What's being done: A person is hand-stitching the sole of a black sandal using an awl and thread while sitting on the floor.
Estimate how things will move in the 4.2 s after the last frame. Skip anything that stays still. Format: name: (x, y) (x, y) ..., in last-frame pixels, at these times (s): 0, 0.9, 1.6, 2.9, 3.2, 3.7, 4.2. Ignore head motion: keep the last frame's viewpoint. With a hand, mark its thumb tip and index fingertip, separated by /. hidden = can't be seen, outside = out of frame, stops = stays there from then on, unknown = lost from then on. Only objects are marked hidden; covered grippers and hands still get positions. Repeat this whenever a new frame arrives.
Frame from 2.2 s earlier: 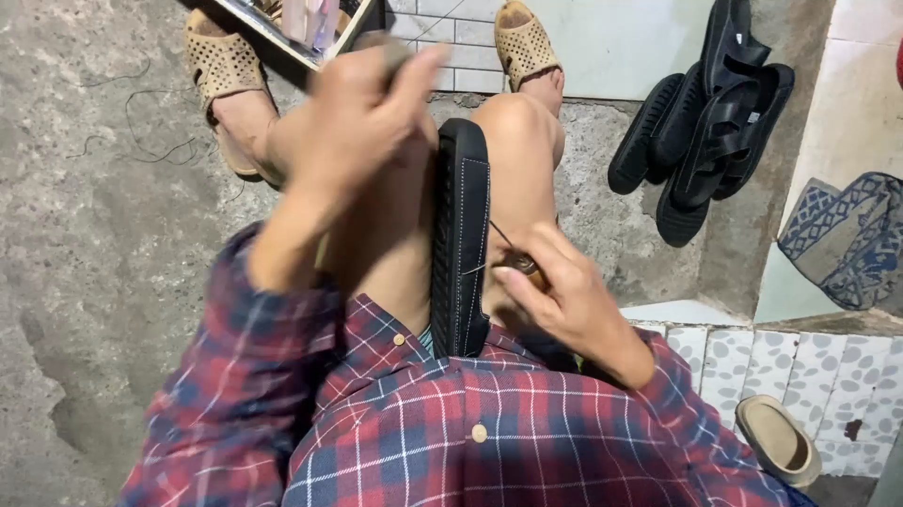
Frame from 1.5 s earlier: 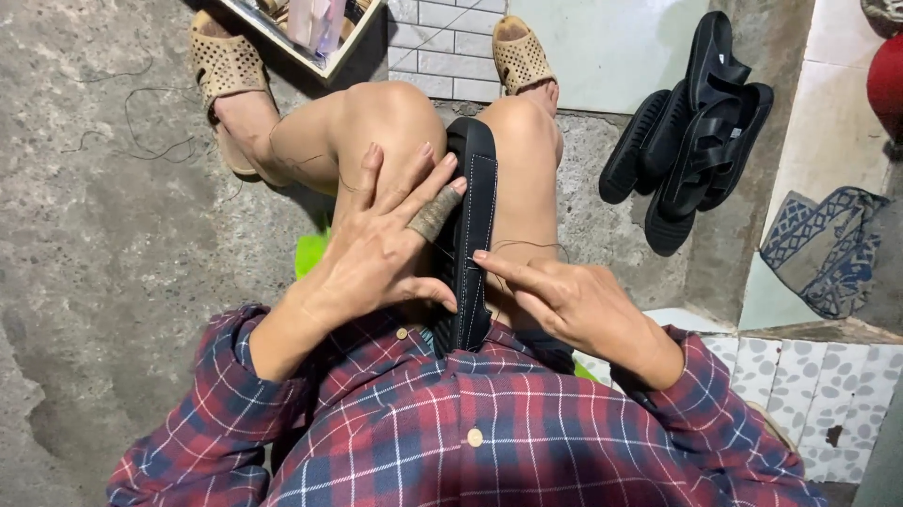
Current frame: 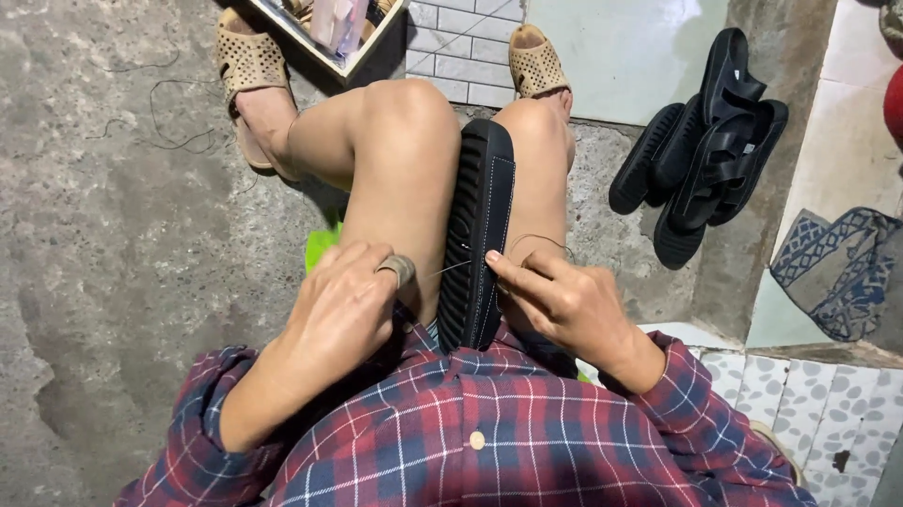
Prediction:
wooden-handled awl: hidden hidden (585, 272) (526, 277) (517, 282) (533, 240) (520, 263)
long dark stitching thread: (449, 268) (466, 257) (519, 264) (492, 265) (484, 263) (491, 251) (484, 264)
left hand: (387, 307)/(383, 301) (460, 257)/(431, 254) (503, 281)/(495, 273) (438, 212)/(447, 250) (479, 113)/(474, 162) (565, 12)/(534, 65) (550, 57)/(525, 113)
right hand: (511, 283)/(488, 262) (541, 289)/(503, 264) (578, 289)/(568, 270) (506, 283)/(511, 257) (492, 297)/(494, 295) (493, 256)/(499, 259) (483, 277)/(490, 230)

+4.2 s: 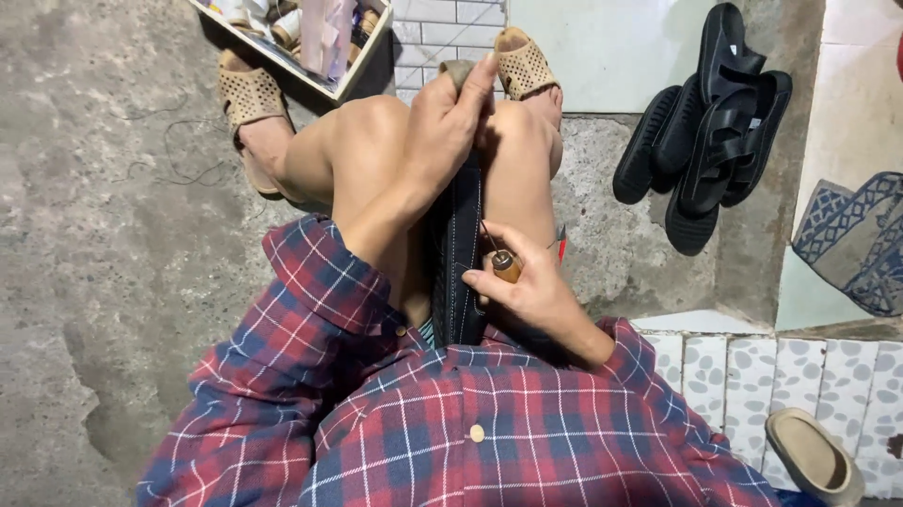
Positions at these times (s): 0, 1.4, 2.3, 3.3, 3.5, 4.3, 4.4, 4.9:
wooden-handled awl: (502, 261) (621, 270) hidden hidden hidden hidden hidden hidden
long dark stitching thread: (467, 265) (469, 275) (450, 261) (450, 261) (449, 261) (445, 259) (446, 259) (497, 266)
left hand: (492, 61)/(482, 116) (244, 172)/(256, 195) (457, 309)/(407, 269) (463, 298)/(439, 211) (453, 300)/(433, 212) (430, 268)/(411, 275) (440, 278)/(417, 276) (422, 277)/(397, 274)
right hand: (467, 277)/(471, 231) (592, 258)/(614, 206) (502, 292)/(474, 263) (484, 278)/(462, 253) (481, 285)/(468, 263) (488, 285)/(468, 268) (487, 286)/(466, 267) (580, 301)/(546, 276)

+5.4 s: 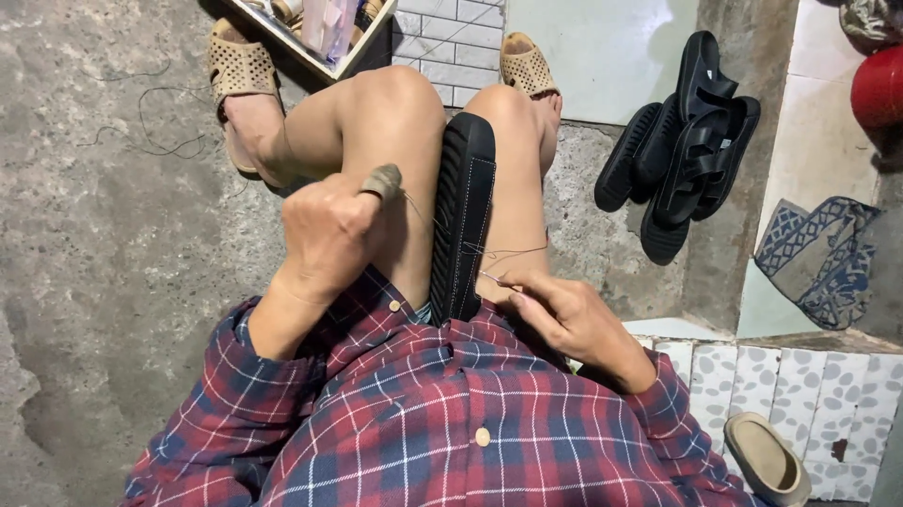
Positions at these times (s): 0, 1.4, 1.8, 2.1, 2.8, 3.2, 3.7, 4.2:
wooden-handled awl: (509, 287) (832, 340) (503, 274) (509, 259) hidden hidden hidden hidden
long dark stitching thread: (481, 253) (487, 257) (470, 253) (464, 254) (476, 244) (512, 214) stops
left hand: (377, 197)/(364, 225) (427, 268)/(420, 258) (414, 212)/(427, 224) (483, 97)/(475, 115) (371, 68)/(326, 62) (454, 272)/(458, 145) (458, 274)/(464, 149) (463, 255)/(455, 141)
right hand: (515, 301)/(496, 283) (842, 361)/(859, 319) (484, 275)/(485, 261) (475, 280)/(477, 277) (521, 252)/(508, 213) (505, 268)/(476, 233) (515, 268)/(479, 231) (488, 254)/(469, 228)

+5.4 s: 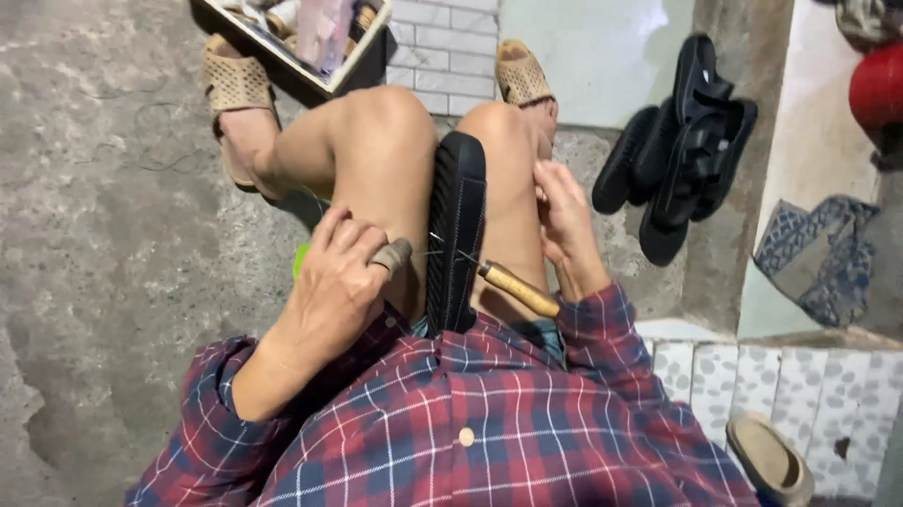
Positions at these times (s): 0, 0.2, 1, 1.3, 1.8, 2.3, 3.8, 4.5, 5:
wooden-handled awl: (505, 282) (505, 282) hidden hidden hidden (538, 314) (743, 338) (516, 260) (524, 248)
long dark stitching thread: (442, 252) (445, 253) (437, 242) (436, 251) (456, 253) (473, 262) (472, 262) (470, 258) (475, 255)
left hand: (395, 263)/(396, 261) (389, 273)/(390, 267) (411, 264)/(404, 262) (421, 264)/(399, 266) (433, 259)/(402, 270) (358, 221)/(349, 243) (392, 302)/(358, 309) (439, 52)/(447, 99) outside/(452, 54)
right hand: (544, 170)/(535, 175) (560, 181)/(549, 177) (483, 292)/(463, 257) (480, 285)/(457, 251) (527, 301)/(493, 263) (532, 328)/(512, 306) (711, 360)/(772, 332) (475, 284)/(476, 279) (492, 253)/(489, 247)

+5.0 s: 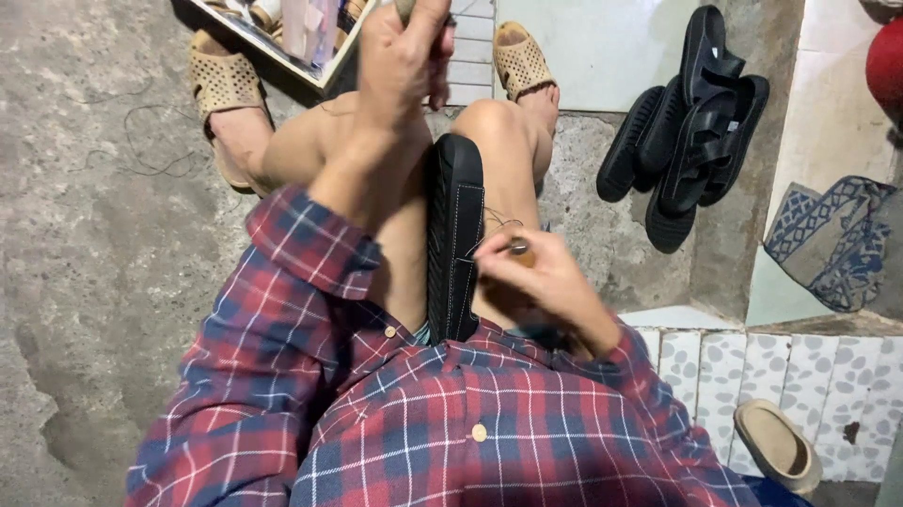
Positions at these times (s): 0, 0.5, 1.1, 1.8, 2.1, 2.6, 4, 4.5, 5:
wooden-handled awl: (519, 251) hidden hidden hidden hidden hidden (555, 269) (502, 287) (504, 273)
long dark stitching thread: (470, 256) (510, 209) (510, 209) (510, 209) (510, 209) (448, 254) (493, 252) (465, 257) (469, 259)
left hand: outside/(434, 50) (433, 251)/(435, 160) (454, 290)/(395, 252) (459, 278)/(450, 158) (451, 282)/(444, 175) (415, 309)/(431, 291) (464, 264)/(475, 255) (447, 280)/(423, 298) (392, 286)/(360, 286)
right hand: (487, 258)/(484, 251) (503, 293)/(479, 256) (505, 284)/(468, 249) (492, 271)/(464, 245) (479, 273)/(461, 249) (488, 279)/(464, 257) (546, 283)/(539, 262) (495, 296)/(491, 286) outside

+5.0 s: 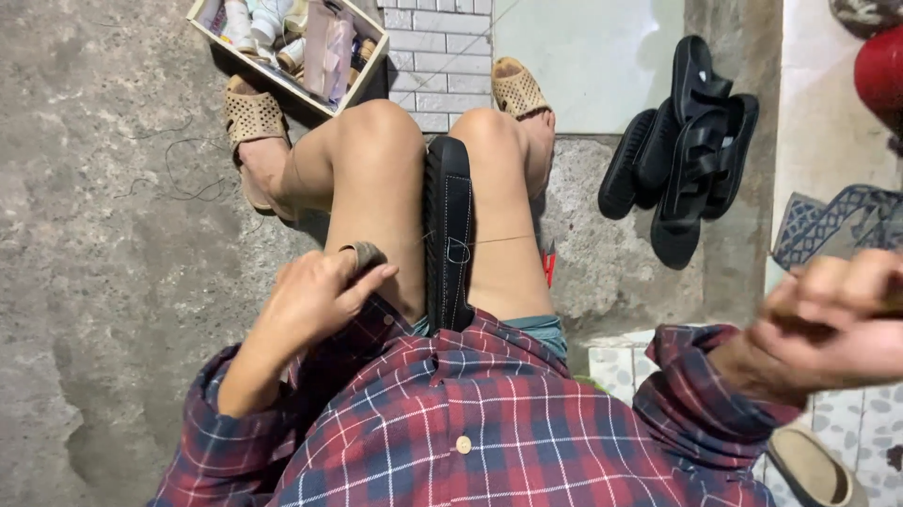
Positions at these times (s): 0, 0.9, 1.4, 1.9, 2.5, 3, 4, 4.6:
wooden-handled awl: (495, 259) (498, 232) hidden hidden hidden hidden hidden (504, 270)
long dark stitching thread: (463, 248) (463, 242) (463, 243) (490, 190) (490, 190) (436, 241) (437, 234) (471, 236)
left hand: (390, 271)/(362, 273) outside/(436, 30) (349, 99)/(303, 84) (442, 267)/(436, 149) (449, 261)/(434, 157) (401, 267)/(386, 268) (433, 249)/(412, 240) (387, 177)/(379, 194)
right hand: outside/(901, 281) (457, 255)/(464, 253) (504, 266)/(475, 236) (496, 262)/(458, 229) (478, 251)/(449, 230) (478, 254)/(459, 234) (478, 251)/(456, 231) (515, 284)/(491, 262)

